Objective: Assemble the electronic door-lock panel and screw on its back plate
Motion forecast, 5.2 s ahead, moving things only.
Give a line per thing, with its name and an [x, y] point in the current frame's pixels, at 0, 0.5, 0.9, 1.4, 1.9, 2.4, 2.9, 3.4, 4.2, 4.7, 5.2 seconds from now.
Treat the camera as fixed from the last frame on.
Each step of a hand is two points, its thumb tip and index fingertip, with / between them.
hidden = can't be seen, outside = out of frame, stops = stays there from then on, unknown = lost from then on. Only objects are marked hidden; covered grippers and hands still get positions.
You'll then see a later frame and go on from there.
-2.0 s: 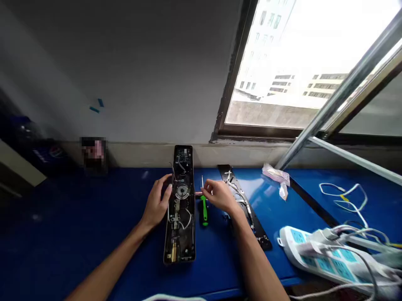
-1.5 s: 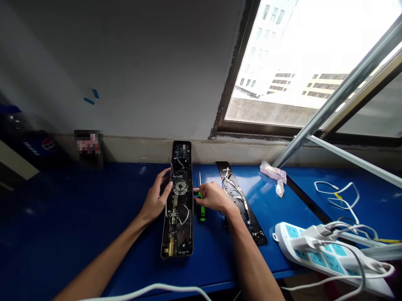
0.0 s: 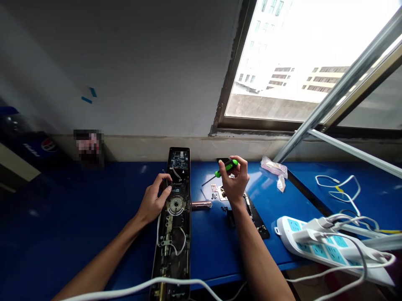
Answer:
green and black screwdriver: [224, 170] [232, 173] [237, 172] [240, 136] [216, 122] [191, 113] [179, 119] [176, 121] stops
black door-lock panel: [175, 217] [186, 213] stops
tiny screw: hidden hidden [210, 188] [198, 162] [187, 154] [175, 145] hidden hidden hidden hidden hidden
left hand: [171, 186]/[171, 184] [176, 189]/[177, 187] [175, 187]/[176, 177] [200, 173]/[203, 165] [192, 164]/[189, 167] [180, 153]/[180, 154] [181, 163]/[181, 154] stops
right hand: [220, 163]/[230, 160] [225, 163]/[236, 162] [236, 159]/[248, 162] [243, 115]/[252, 120] [212, 113]/[226, 100] [185, 123]/[200, 89] [176, 131]/[177, 103] [176, 127]/[173, 105] [178, 122]/[172, 108] [181, 120]/[172, 106] [176, 124]/[171, 109]

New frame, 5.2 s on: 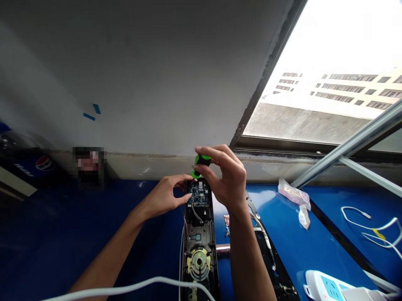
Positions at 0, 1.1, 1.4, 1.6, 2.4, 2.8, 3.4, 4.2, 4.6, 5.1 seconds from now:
green and black screwdriver: [200, 165] [246, 194] [242, 194] [243, 192] [267, 171] [266, 168] [259, 168] [261, 169] [257, 173] [229, 177]
left hand: [193, 194]/[196, 183] [218, 209]/[226, 208] [222, 219]/[228, 219] [222, 215]/[228, 215] [215, 202]/[220, 200] [214, 200]/[220, 194] [214, 198]/[218, 192] [212, 198]/[219, 192] [211, 206]/[222, 189] [209, 209]/[218, 195]
right hand: [198, 163]/[194, 147] [238, 195]/[242, 184] [233, 195]/[237, 183] [236, 193]/[240, 182] [266, 159]/[285, 152] [266, 157]/[282, 150] [260, 155]/[275, 149] [257, 166]/[277, 147] [241, 181]/[265, 152] [220, 186]/[224, 163]

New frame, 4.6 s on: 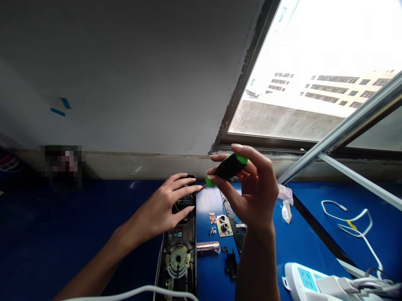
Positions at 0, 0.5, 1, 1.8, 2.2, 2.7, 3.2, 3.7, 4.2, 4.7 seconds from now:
green and black screwdriver: [225, 171] [201, 176] [199, 176] [196, 175] [200, 177] [202, 174] [201, 177] [203, 175] [204, 179] [231, 181]
left hand: [191, 205]/[202, 188] [190, 208]/[199, 194] [191, 208]/[195, 194] [187, 211]/[189, 181] [188, 213]/[191, 185] [187, 200]/[190, 185] [186, 198]/[190, 185] [186, 198]/[190, 185] [185, 195]/[189, 183] [194, 200]/[199, 189]
right hand: [212, 179]/[231, 149] [194, 185]/[194, 161] [192, 184]/[190, 160] [197, 174]/[189, 158] [197, 176]/[194, 162] [209, 169]/[199, 152] [202, 176]/[198, 161] [210, 176]/[199, 155] [198, 183]/[194, 166] [224, 184]/[227, 161]

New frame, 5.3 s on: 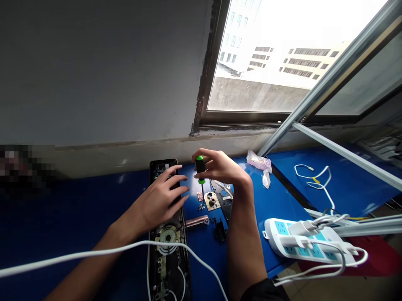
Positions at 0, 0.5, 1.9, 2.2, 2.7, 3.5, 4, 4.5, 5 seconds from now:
green and black screwdriver: [201, 172] [210, 143] [200, 140] [192, 133] [172, 135] [168, 136] [171, 142] [170, 142] [176, 142]
tiny screw: hidden [171, 177] [166, 176] [163, 168] hidden hidden hidden hidden hidden
left hand: [186, 194]/[190, 191] [158, 175]/[170, 171] [169, 180]/[174, 174] [165, 174]/[171, 166] [168, 176]/[171, 161] [171, 177]/[173, 164] stops
right hand: [195, 178]/[195, 165] [203, 144]/[218, 117] [192, 134]/[211, 118] [184, 143]/[206, 94] [173, 148]/[167, 111] [172, 142]/[166, 109] [171, 141]/[165, 122] [180, 137]/[161, 117] [174, 139]/[168, 121]

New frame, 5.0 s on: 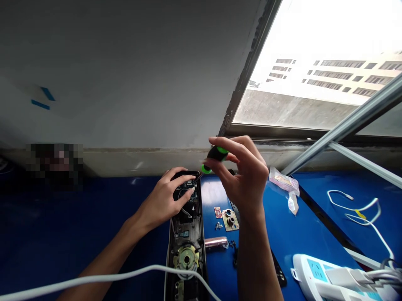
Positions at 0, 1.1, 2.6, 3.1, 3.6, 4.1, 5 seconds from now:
green and black screwdriver: [213, 161] [212, 156] [232, 173] [225, 155] [222, 160] [210, 157] [172, 174]
tiny screw: hidden hidden [211, 226] [180, 187] [182, 195] [178, 194] hidden
left hand: [193, 188]/[196, 178] [194, 190]/[196, 180] [184, 197]/[199, 195] [182, 191]/[186, 187] [185, 198]/[189, 191] [182, 198]/[189, 191] [174, 183]/[181, 173]
right hand: [211, 157]/[208, 139] [204, 160]/[207, 138] [224, 163]/[231, 147] [223, 147]/[239, 135] [216, 151]/[233, 136] [198, 169]/[220, 121] [183, 174]/[164, 148]

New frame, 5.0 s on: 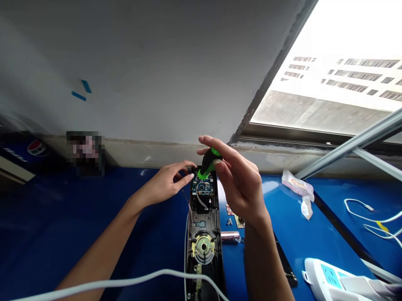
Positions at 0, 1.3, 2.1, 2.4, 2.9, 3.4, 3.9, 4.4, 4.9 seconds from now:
green and black screwdriver: [207, 165] [209, 171] [210, 171] [209, 169] [207, 173] [209, 172] [262, 189] [255, 199] [227, 240]
black door-lock panel: [204, 242] [204, 242] [204, 242] [204, 242] [204, 242] [204, 242] [204, 242] [202, 254] [200, 255]
left hand: [194, 175]/[199, 167] [197, 179]/[201, 167] [197, 179]/[201, 167] [197, 179]/[200, 167] [197, 179]/[200, 170] [197, 181]/[201, 170] [194, 182]/[191, 169] [193, 203]/[189, 192] [197, 205]/[189, 190]
right hand: [214, 166]/[203, 139] [216, 171]/[201, 147] [206, 173]/[204, 155] [211, 172]/[206, 152] [208, 175]/[198, 155] [206, 180]/[200, 152] [248, 179]/[264, 159] [251, 191]/[258, 185] [223, 237]/[223, 227]

